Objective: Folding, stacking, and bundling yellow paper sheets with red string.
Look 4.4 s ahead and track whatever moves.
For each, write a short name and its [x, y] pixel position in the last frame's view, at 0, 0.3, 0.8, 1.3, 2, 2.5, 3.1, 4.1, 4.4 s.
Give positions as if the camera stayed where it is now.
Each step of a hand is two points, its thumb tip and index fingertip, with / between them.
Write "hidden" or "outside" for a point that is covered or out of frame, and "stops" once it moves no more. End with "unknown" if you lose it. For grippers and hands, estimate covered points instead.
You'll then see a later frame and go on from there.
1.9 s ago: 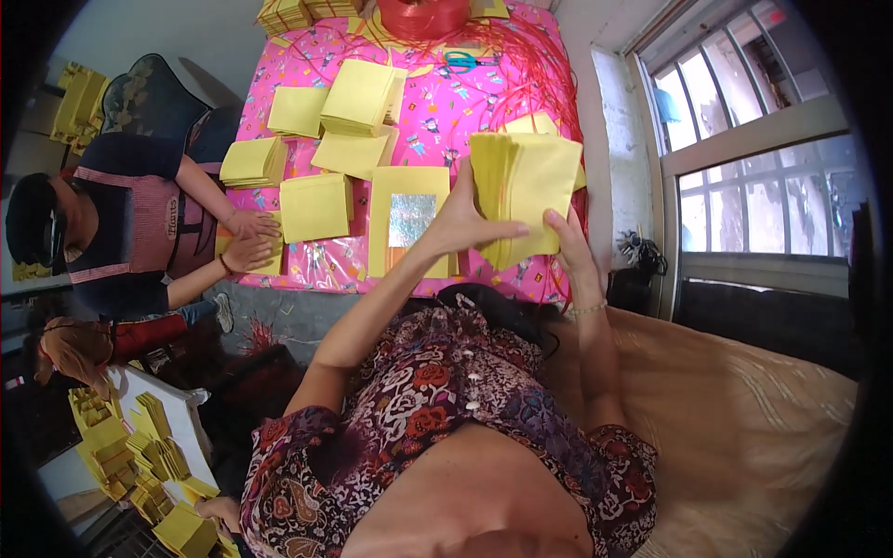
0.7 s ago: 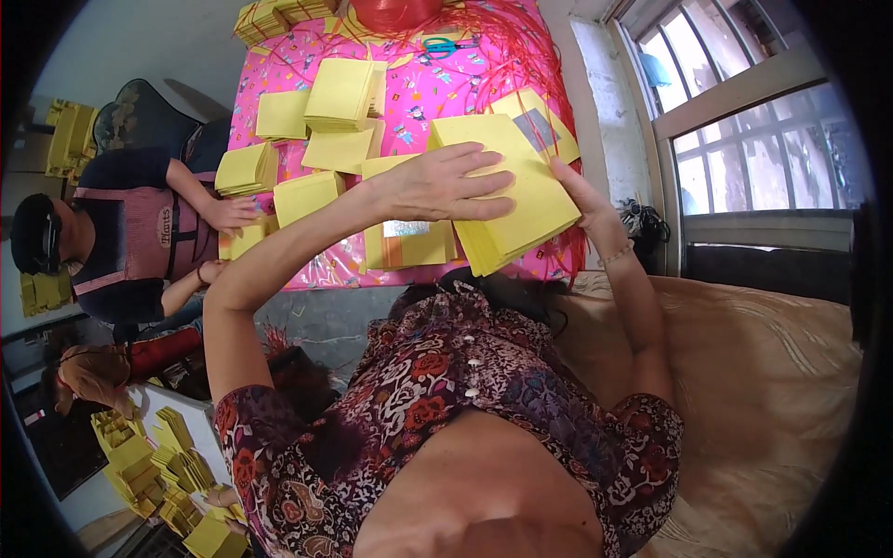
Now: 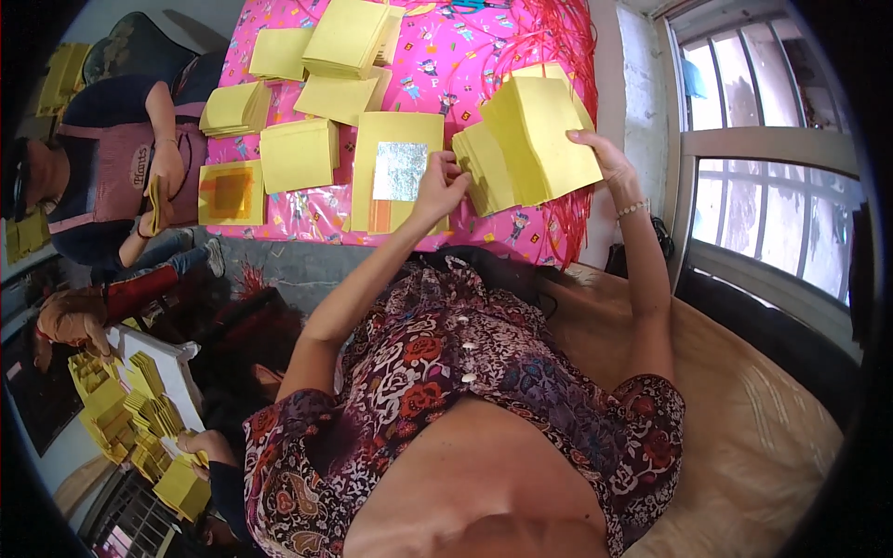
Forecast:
thick stack of folded yellow paper: [530, 145] [515, 157] [504, 164] [496, 169] [496, 166] [494, 164] [488, 166] [493, 169] [494, 174]
left hand: [468, 176]/[453, 158] [477, 184]/[463, 166] [470, 168]/[460, 172] [491, 181]/[452, 181] [491, 171]/[483, 164] [486, 163]/[489, 163] [482, 162]/[489, 162] [471, 141]/[473, 144] [471, 151]/[472, 152]
right hand: [569, 132]/[553, 132] [540, 146]/[527, 147] [524, 155]/[513, 152] [513, 165]/[509, 149] [512, 162]/[501, 163] [509, 156]/[497, 160] [508, 155]/[492, 160] [506, 134]/[492, 138] [503, 137]/[491, 142]

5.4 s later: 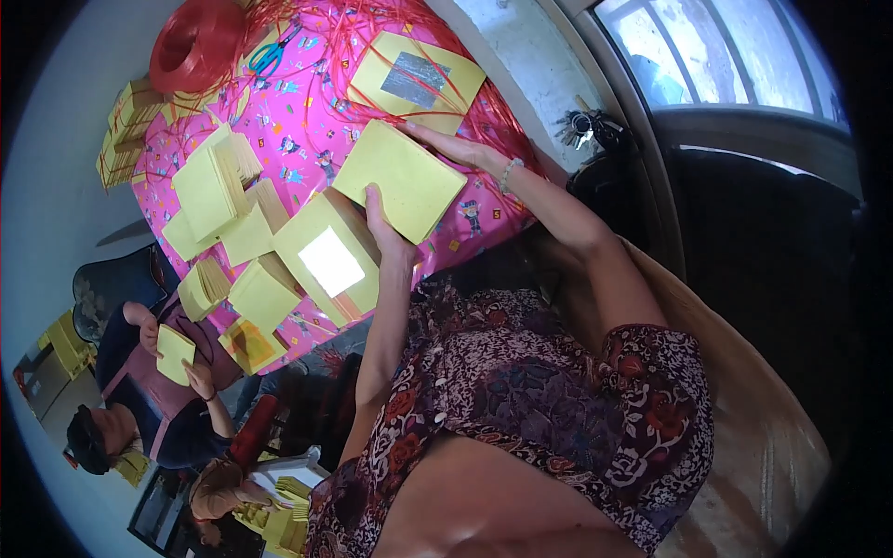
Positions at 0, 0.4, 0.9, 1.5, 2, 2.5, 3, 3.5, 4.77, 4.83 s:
thick stack of folded yellow paper: [399, 181] [391, 187] [391, 183] [388, 185] [389, 189] [389, 186] [392, 183] [389, 171] [375, 180] [378, 180]
left hand: [368, 188]/[388, 170] [359, 198]/[379, 175] [357, 198]/[374, 176] [319, 195]/[340, 165] [319, 200]/[341, 165] [338, 204]/[354, 177] [342, 197]/[358, 170] [314, 204]/[331, 176] [337, 135]/[357, 142] [337, 135]/[357, 143]
right hand: [407, 125]/[389, 140] [406, 135]/[383, 145] [399, 133]/[381, 150] [373, 118]/[357, 142] [369, 127]/[356, 154] [373, 123]/[356, 151] [375, 124]/[359, 151] [437, 97]/[420, 101] [447, 176]/[411, 171] [447, 176]/[411, 171]

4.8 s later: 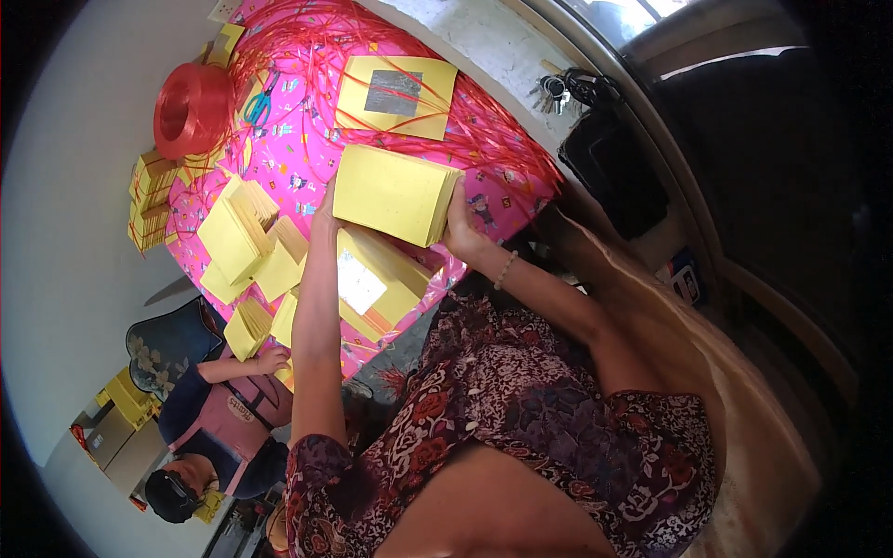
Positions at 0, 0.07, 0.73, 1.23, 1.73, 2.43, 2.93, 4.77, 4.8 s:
right hand: [465, 177]/[431, 179] [466, 177]/[431, 179] [462, 164]/[436, 179] [465, 166]/[439, 180] [465, 171]/[438, 179] [470, 159]/[434, 161] [467, 161]/[436, 164] outside/[363, 12] [321, 18]/[362, 27]

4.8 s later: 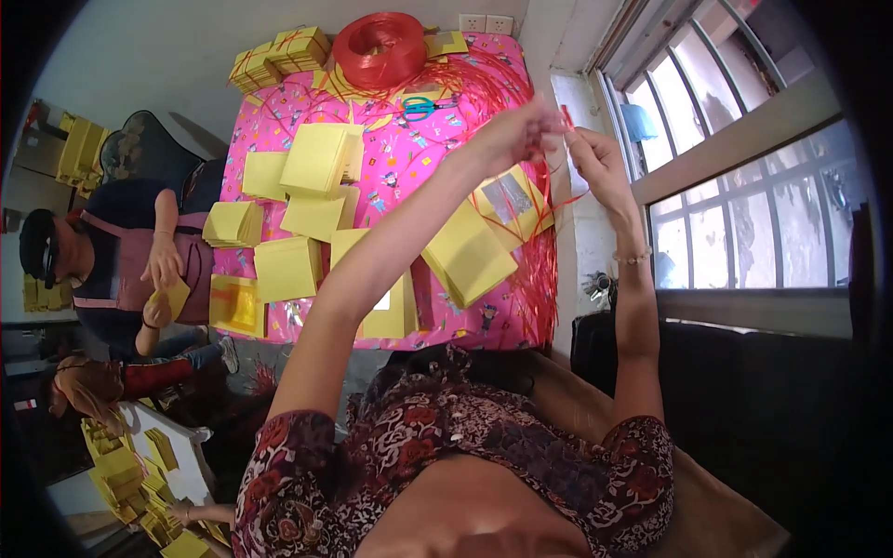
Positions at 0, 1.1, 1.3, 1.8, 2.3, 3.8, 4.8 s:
length of red string: [568, 124] [475, 220] [470, 223] [482, 234] [474, 241] [478, 258] [480, 264]
left hand: [538, 103]/[559, 122] [436, 214]/[446, 206] [441, 217]/[450, 208] [436, 250]/[440, 246] [429, 258]/[434, 255] [433, 274]/[443, 273] [436, 279]/[444, 285]
right hand: [573, 135]/[576, 160] [504, 206]/[496, 212] [495, 209]/[478, 212] [515, 204]/[513, 214] [504, 210]/[507, 222] [494, 238]/[492, 239] [493, 242]/[494, 245]

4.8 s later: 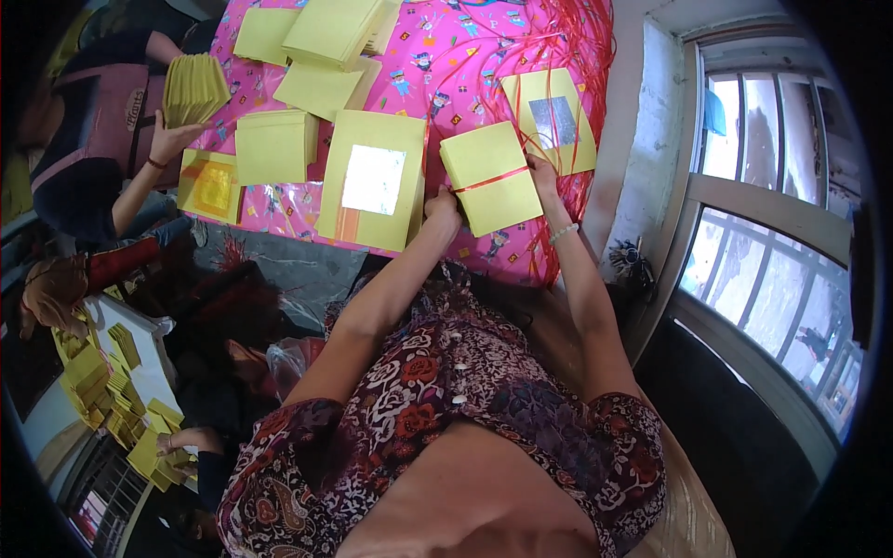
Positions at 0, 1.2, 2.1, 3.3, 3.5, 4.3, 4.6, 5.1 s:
thick stack of folded yellow paper: [491, 177] [529, 175] [525, 186] stops
length of red string: [493, 179] [520, 202] [523, 160] [508, 154] [509, 153] [507, 157] [510, 155] [504, 145]
left hand: [441, 182]/[447, 190] [466, 143]/[477, 141] [500, 160]/[503, 164] [505, 144]/[502, 145] [510, 145]/[500, 149] [502, 170]/[516, 152] [501, 161]/[510, 147] [495, 151]/[501, 147]
right hand: [513, 161]/[513, 163] [532, 129]/[526, 125] [541, 138]/[536, 137] [499, 177]/[505, 170] [494, 177]/[500, 169] [507, 178]/[507, 164] [517, 167]/[521, 158] [510, 149]/[512, 147]

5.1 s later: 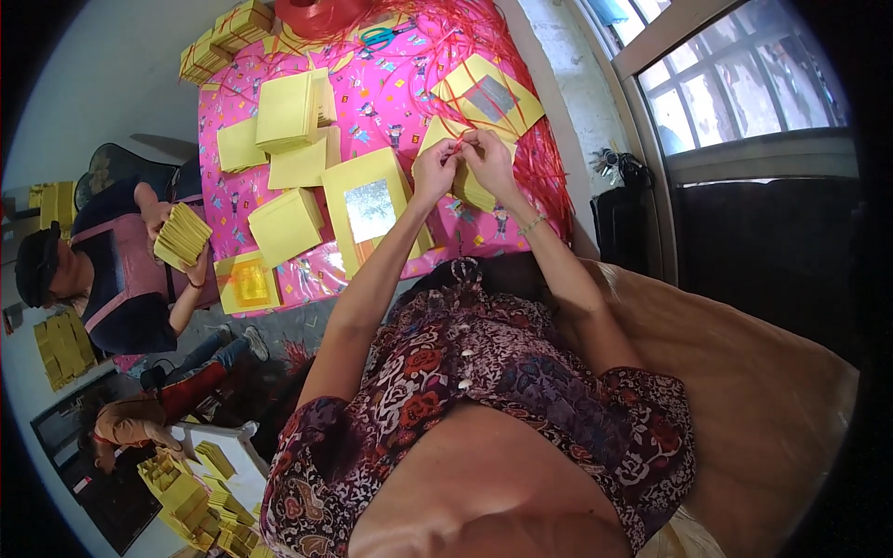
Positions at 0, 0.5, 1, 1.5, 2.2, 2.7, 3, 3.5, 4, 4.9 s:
thick stack of folded yellow paper: [467, 162] [467, 162] [467, 162] [467, 162] [467, 162] [467, 162] [467, 162] [467, 162] [467, 162] [487, 153]
length of red string: [460, 144] [472, 151] [473, 161] [464, 158] [465, 161] [469, 165] [464, 165] [460, 174] [464, 180] [484, 168]
left hand: [457, 154]/[461, 147] [455, 144]/[459, 140] [428, 135]/[438, 133] [409, 137]/[420, 130] [396, 127]/[408, 129] [408, 132]/[419, 132] [409, 136]/[416, 140] [423, 153]/[422, 156] [427, 152]/[425, 156] [419, 112]/[432, 103]
right hand: [465, 144]/[467, 141] [497, 144]/[502, 142] [532, 167]/[526, 170] [532, 170]/[529, 173] [539, 178]/[532, 180] [531, 190]/[525, 193] [520, 189]/[515, 193] [507, 187]/[505, 195] [509, 194]/[506, 203] [551, 155]/[543, 152]

